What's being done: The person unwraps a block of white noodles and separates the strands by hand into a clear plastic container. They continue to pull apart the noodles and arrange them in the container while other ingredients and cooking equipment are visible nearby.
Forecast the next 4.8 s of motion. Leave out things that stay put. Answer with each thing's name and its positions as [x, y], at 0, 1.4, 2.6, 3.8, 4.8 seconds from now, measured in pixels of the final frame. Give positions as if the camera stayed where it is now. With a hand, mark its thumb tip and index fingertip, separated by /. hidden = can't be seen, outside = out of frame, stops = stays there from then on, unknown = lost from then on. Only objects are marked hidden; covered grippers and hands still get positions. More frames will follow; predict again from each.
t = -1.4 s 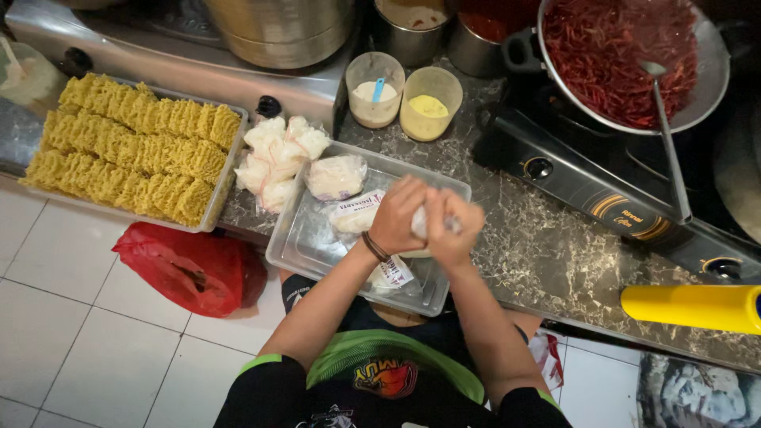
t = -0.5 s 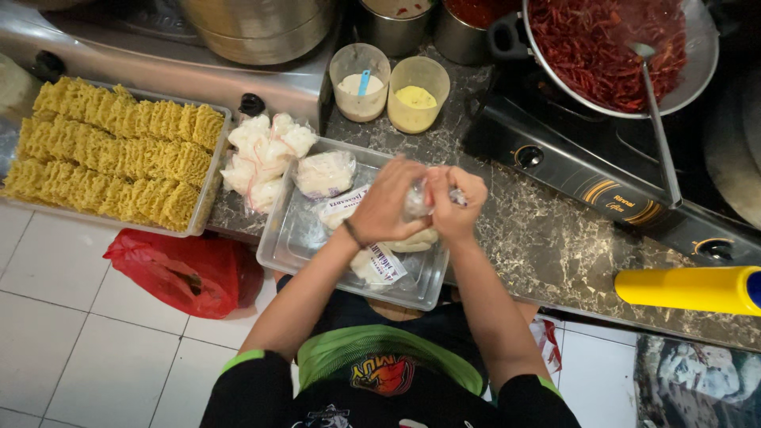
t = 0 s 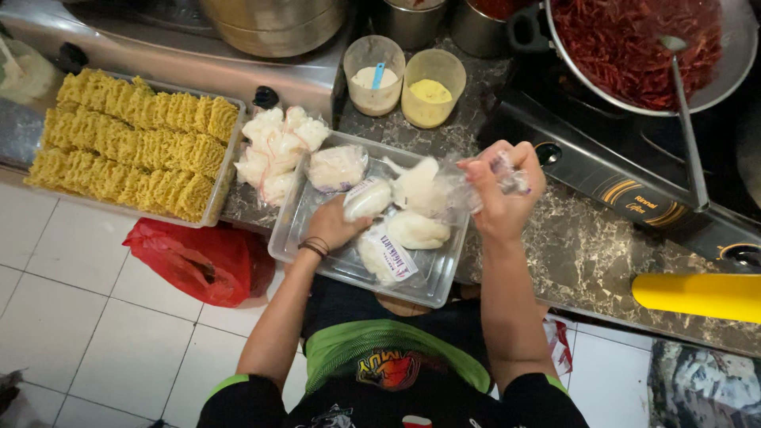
white noodle block: [367, 200] [389, 215] hidden [326, 237] [326, 237]
white noodle block: [337, 169] [337, 169] [338, 184] [390, 209] [386, 196]
clear plastic noodle wrappers: [482, 182] [410, 215] [416, 208] [427, 196] [427, 187]
left hand: [369, 223]/[348, 199] [411, 198]/[387, 198] [376, 203]/[355, 160] [386, 208]/[391, 177] [408, 199]/[398, 152]
right hand: [476, 167]/[498, 176] [397, 205]/[400, 205] [417, 186]/[417, 191] [398, 192]/[399, 165] [382, 156]/[407, 180]

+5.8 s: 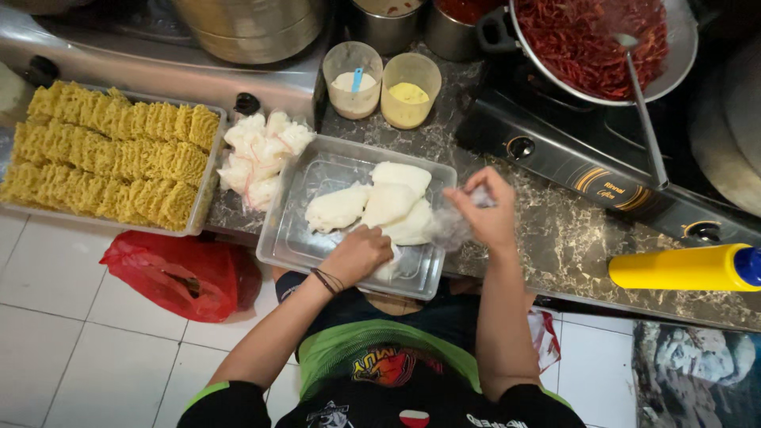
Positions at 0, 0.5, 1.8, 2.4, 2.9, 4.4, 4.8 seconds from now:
white noodle block: [383, 262] [390, 224] [367, 229] [354, 236] [352, 234] [400, 263] [400, 263]
clear plastic noodle wrappers: [461, 214] [419, 214] [414, 204] [423, 208] [423, 204] [612, 370] [588, 372]
left hand: [386, 261]/[384, 259] [390, 222]/[391, 216] [376, 218]/[366, 215] [372, 220]/[367, 218] [371, 216]/[361, 215] [436, 254]/[436, 236] [391, 245]/[388, 231]
right hand: [447, 194]/[466, 193] [391, 244]/[408, 187] [350, 227]/[375, 236] [340, 238]/[363, 242] [342, 241]/[369, 244] [661, 378]/[663, 398] [617, 354]/[656, 391]

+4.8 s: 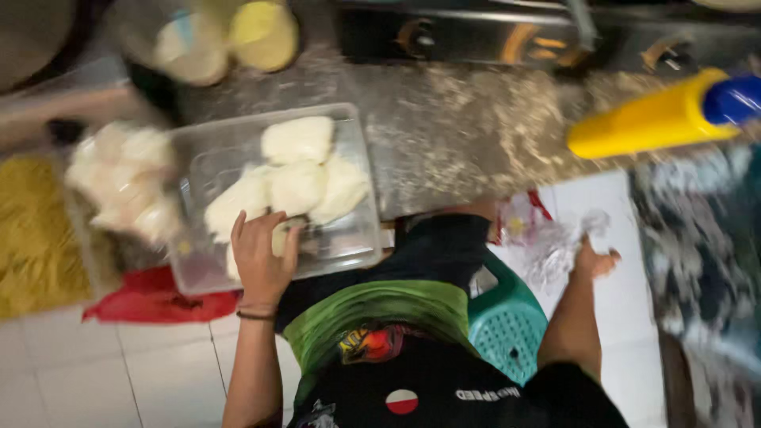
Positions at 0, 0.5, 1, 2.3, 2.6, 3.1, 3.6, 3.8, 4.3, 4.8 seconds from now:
clear plastic container: [274, 197] [254, 191] [335, 176] [336, 182] [342, 181] [368, 172] [337, 166] stops
white noodle block: [235, 204] [235, 204] [235, 204] [235, 204] [288, 210] [309, 206] [273, 232] [265, 235] [275, 208] [267, 203]
clear plastic noodle wrappers: [559, 244] [495, 251] hidden hidden hidden hidden hidden hidden hidden hidden
small bag of white food: hidden hidden [184, 134] [143, 207] [151, 211] stops
left hand: [295, 228]/[283, 216] [167, 236]/[134, 237] [246, 230]/[231, 229] [172, 218]/[149, 201] [250, 214]/[241, 204] [261, 216]/[250, 201] [230, 239]/[195, 222] [286, 246]/[259, 210] [265, 213]/[266, 206] [284, 225]/[263, 189]
right hand: [586, 216]/[628, 238] [385, 213]/[390, 191] [433, 180]/[445, 160] [363, 180]/[363, 159] [324, 205]/[295, 178] [324, 205]/[292, 187] [292, 220]/[280, 219] [262, 208]/[255, 201] [311, 193]/[288, 189] [275, 189]/[262, 188]

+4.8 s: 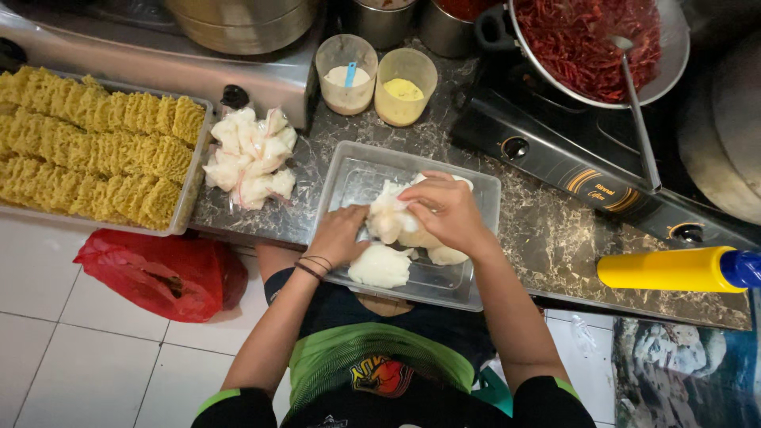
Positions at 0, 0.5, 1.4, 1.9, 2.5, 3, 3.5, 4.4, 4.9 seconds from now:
white noodle block: [390, 214] [412, 194] [376, 222] [403, 225] [407, 225] [405, 207] [400, 196] [392, 176] [369, 182]
left hand: [369, 243]/[368, 208] [390, 226]/[386, 207] [363, 234]/[359, 226] [382, 239]/[375, 208] [394, 234]/[394, 220] [387, 214]/[396, 207] unknown
right hand: [411, 205]/[405, 199] [460, 179]/[451, 168] [395, 237]/[376, 221] [427, 227]/[425, 214] [414, 238]/[414, 220] [409, 228]/[404, 205] unknown

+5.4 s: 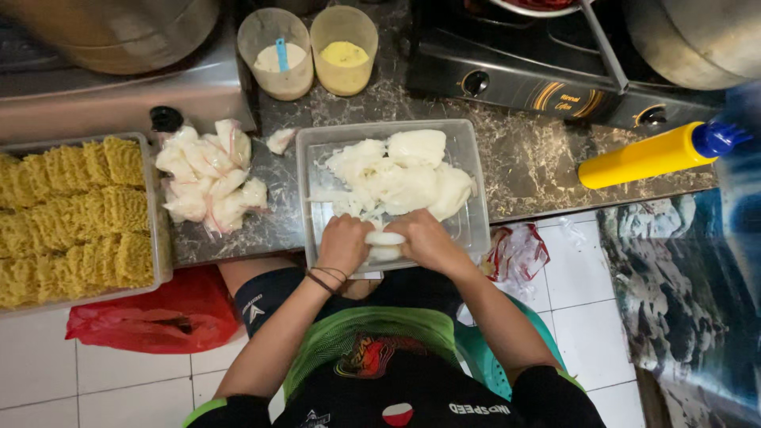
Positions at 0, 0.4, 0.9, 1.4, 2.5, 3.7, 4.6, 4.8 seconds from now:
white noodle block: [384, 241] [375, 232] [396, 207] [403, 200] [396, 197] [375, 225] [377, 224] [385, 227]
left hand: [368, 242]/[373, 232] [365, 228]/[376, 210] [385, 212]/[395, 188] [400, 211]/[397, 197] [365, 217]/[353, 213] [381, 231]/[369, 223] [367, 228]/[371, 220] [361, 227]/[360, 220]
right hand: [404, 243]/[388, 233] [406, 250]/[410, 208] [391, 243]/[400, 213] [399, 232]/[402, 215] [432, 191]/[431, 178] [385, 229]/[381, 215] [395, 239]/[385, 208] [399, 221]/[393, 212]

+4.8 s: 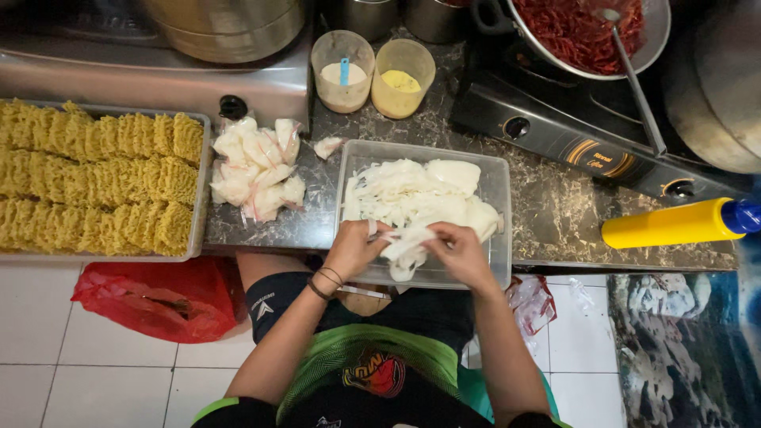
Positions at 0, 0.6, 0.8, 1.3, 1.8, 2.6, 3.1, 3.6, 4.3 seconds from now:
white noodle block: [440, 210] [440, 210] [440, 210] [440, 210] [440, 210] [440, 210] hidden hidden [425, 231]
white noodle block: [407, 246] [459, 215] [418, 223] [395, 247] [404, 240] [403, 247] [417, 227] [409, 220] [379, 207]
left hand: [386, 242]/[386, 234] [391, 267]/[364, 259] [395, 255]/[367, 249] [400, 258]/[386, 247] [392, 258]/[394, 254] [409, 254]/[405, 238] [367, 256]/[375, 248] [363, 266]/[372, 256] [422, 249]/[417, 221]
right hand: [423, 242]/[420, 232] [505, 207]/[496, 200] [447, 220]/[440, 198] [403, 244]/[402, 239] [422, 242]/[421, 207] [406, 245]/[404, 243] [450, 210]/[444, 204] [444, 212]/[439, 190] [439, 229]/[435, 222]

